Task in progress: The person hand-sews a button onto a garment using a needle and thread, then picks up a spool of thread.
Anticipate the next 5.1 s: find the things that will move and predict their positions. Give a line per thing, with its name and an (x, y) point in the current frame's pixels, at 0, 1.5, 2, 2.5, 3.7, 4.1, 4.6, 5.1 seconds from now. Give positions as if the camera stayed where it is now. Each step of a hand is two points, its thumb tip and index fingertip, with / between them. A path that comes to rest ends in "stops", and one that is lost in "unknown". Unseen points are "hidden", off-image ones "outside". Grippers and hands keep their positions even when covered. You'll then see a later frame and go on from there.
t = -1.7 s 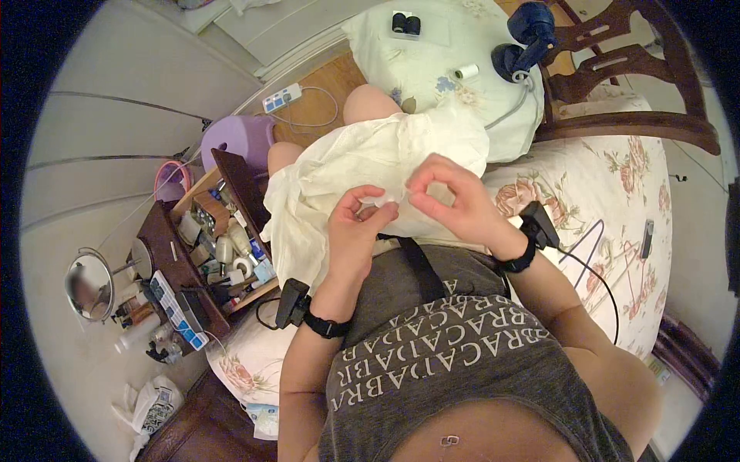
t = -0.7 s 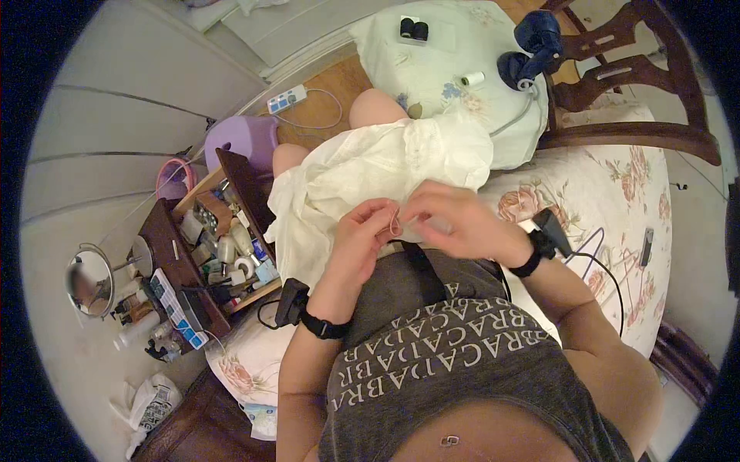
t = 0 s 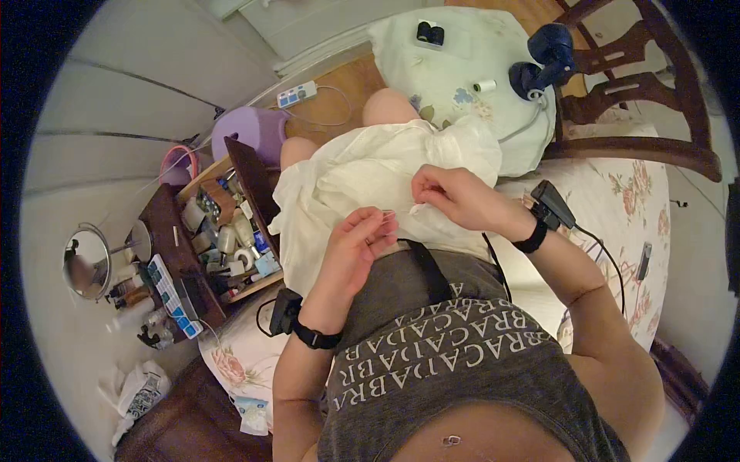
sewing needle with white thread: (414, 206) hidden hidden (385, 219) (430, 217) (443, 235) (434, 253) (452, 239)
left hand: (374, 213)/(381, 212) (365, 216)/(373, 219) (384, 220)/(387, 223) (376, 218)/(381, 225) (373, 215)/(374, 235) (394, 232)/(388, 205) (414, 216)/(396, 187) (418, 211)/(399, 184)
right hand: (425, 198)/(421, 193) (495, 227)/(487, 231) (456, 192)/(454, 192) (410, 223)/(403, 220) (443, 212)/(438, 215) (455, 231)/(450, 232) (445, 249)/(440, 250) (460, 236)/(454, 236)

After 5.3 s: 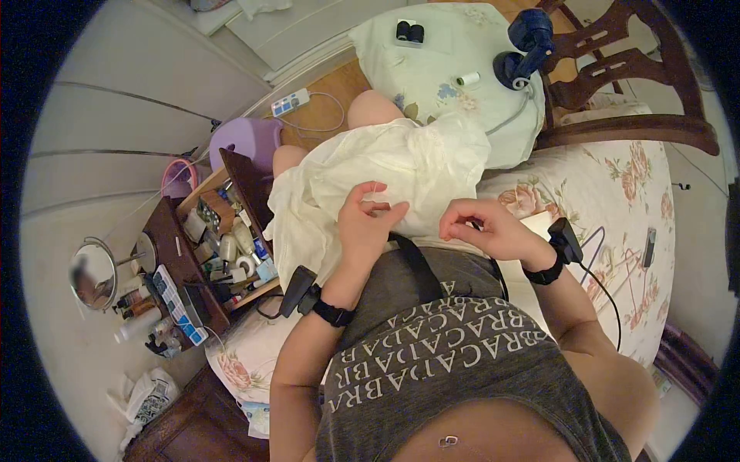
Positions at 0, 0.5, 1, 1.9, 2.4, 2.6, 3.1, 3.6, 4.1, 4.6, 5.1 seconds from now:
sewing needle with white thread: (442, 236) hidden hidden (394, 203) (396, 210) (391, 210) (394, 211) (397, 213) (405, 210) (409, 206) (414, 190)
left hand: (404, 207)/(381, 187) (390, 209)/(357, 178) (389, 217)/(381, 204) (377, 213)/(379, 203) (379, 223)/(377, 211) (381, 222)/(377, 216) (384, 226)/(383, 220) (386, 229)/(381, 224) (381, 230)/(383, 223) (383, 232)/(397, 218) (387, 230)/(393, 220)
right hand: (451, 230)/(447, 233) (543, 223)/(543, 227) (598, 221)/(595, 226) (408, 214)/(406, 204) (406, 213)/(408, 209) (402, 212)/(407, 208) (402, 211)/(410, 209) (405, 214)/(413, 212) (413, 213)/(419, 210) (416, 208)/(422, 204) (420, 192)/(428, 190)

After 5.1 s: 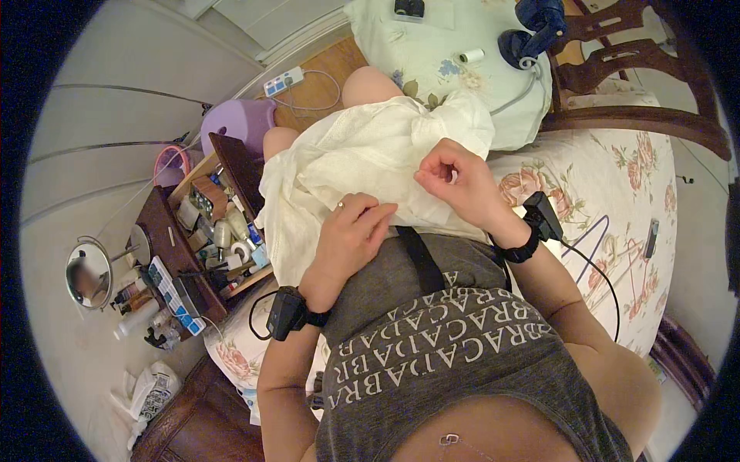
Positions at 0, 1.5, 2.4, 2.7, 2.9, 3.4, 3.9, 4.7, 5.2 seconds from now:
small white-handled blade: (170, 234) (170, 234) (170, 234) (170, 234) (170, 232) (207, 214) (319, 174) (410, 145) (397, 179)
left hand: (385, 218)/(391, 208) (390, 210)/(383, 208) (247, 189)/(245, 182) (171, 235)/(161, 237) (176, 237)/(161, 241) (175, 237)/(169, 238) (293, 172)/(287, 164) (395, 166)/(392, 170) (372, 165)/(380, 162)
right hand: (421, 177)/(429, 175) (377, 105)/(375, 106) (459, 66)/(451, 47) (461, 85)/(455, 74) (445, 89)/(441, 82) (407, 87)/(404, 84) (312, 178)/(303, 164) (421, 153)/(418, 153) (408, 182)/(403, 173)

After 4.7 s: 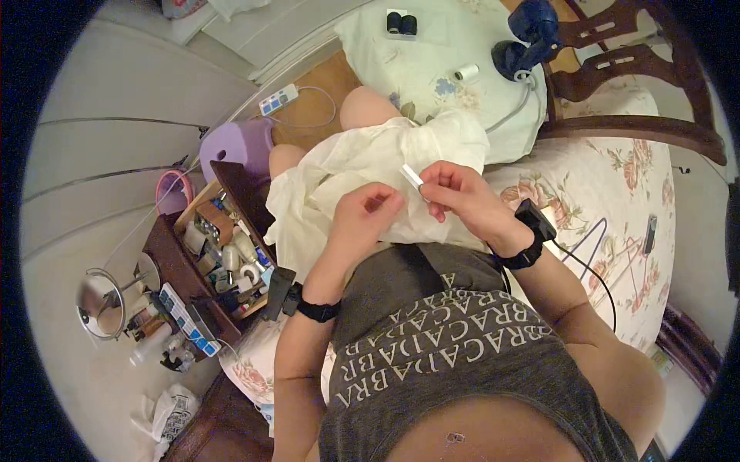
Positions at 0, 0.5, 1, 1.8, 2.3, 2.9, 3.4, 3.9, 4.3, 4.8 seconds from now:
small white-handled blade: (413, 177) (399, 214) (391, 222) (386, 256) (308, 202) (171, 253) hidden hidden hidden hidden
left hand: (399, 200)/(396, 202) (378, 203)/(385, 197) (380, 207)/(386, 205) (377, 208)/(383, 205) (314, 216)/(314, 198) (176, 255)/(183, 253) (189, 236)/(194, 225) (364, 145)/(359, 129) (380, 145)/(374, 130) (374, 132)/(371, 117)
right hand: (424, 189)/(421, 188) (413, 217)/(407, 208) (403, 221)/(397, 214) (407, 244)/(399, 241) (341, 197)/(342, 190) (275, 205)/(279, 197) (431, 92)/(427, 88) (428, 104)/(420, 91) (434, 89)/(433, 86) (582, 66)/(584, 64)

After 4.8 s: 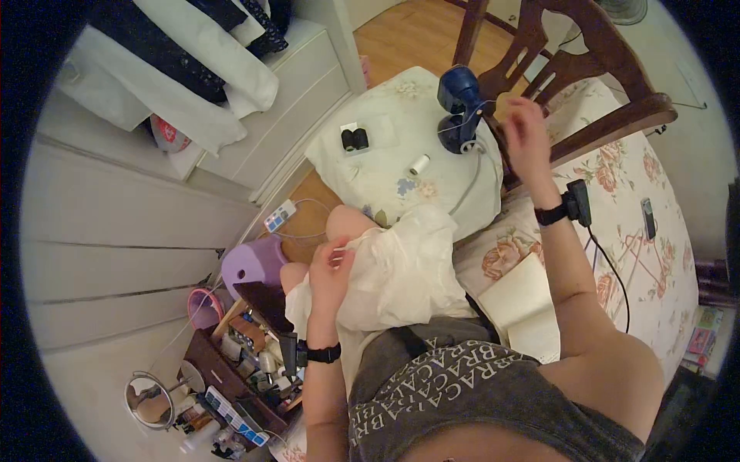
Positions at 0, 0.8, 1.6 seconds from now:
white thread spool: (420, 164) (354, 236) (296, 294)
left hand: (350, 253)/(345, 241) (332, 264)/(338, 239) (277, 335)/(276, 317)
right hand: (500, 125)/(501, 122) (368, 277)/(370, 274) (343, 296)/(344, 298)

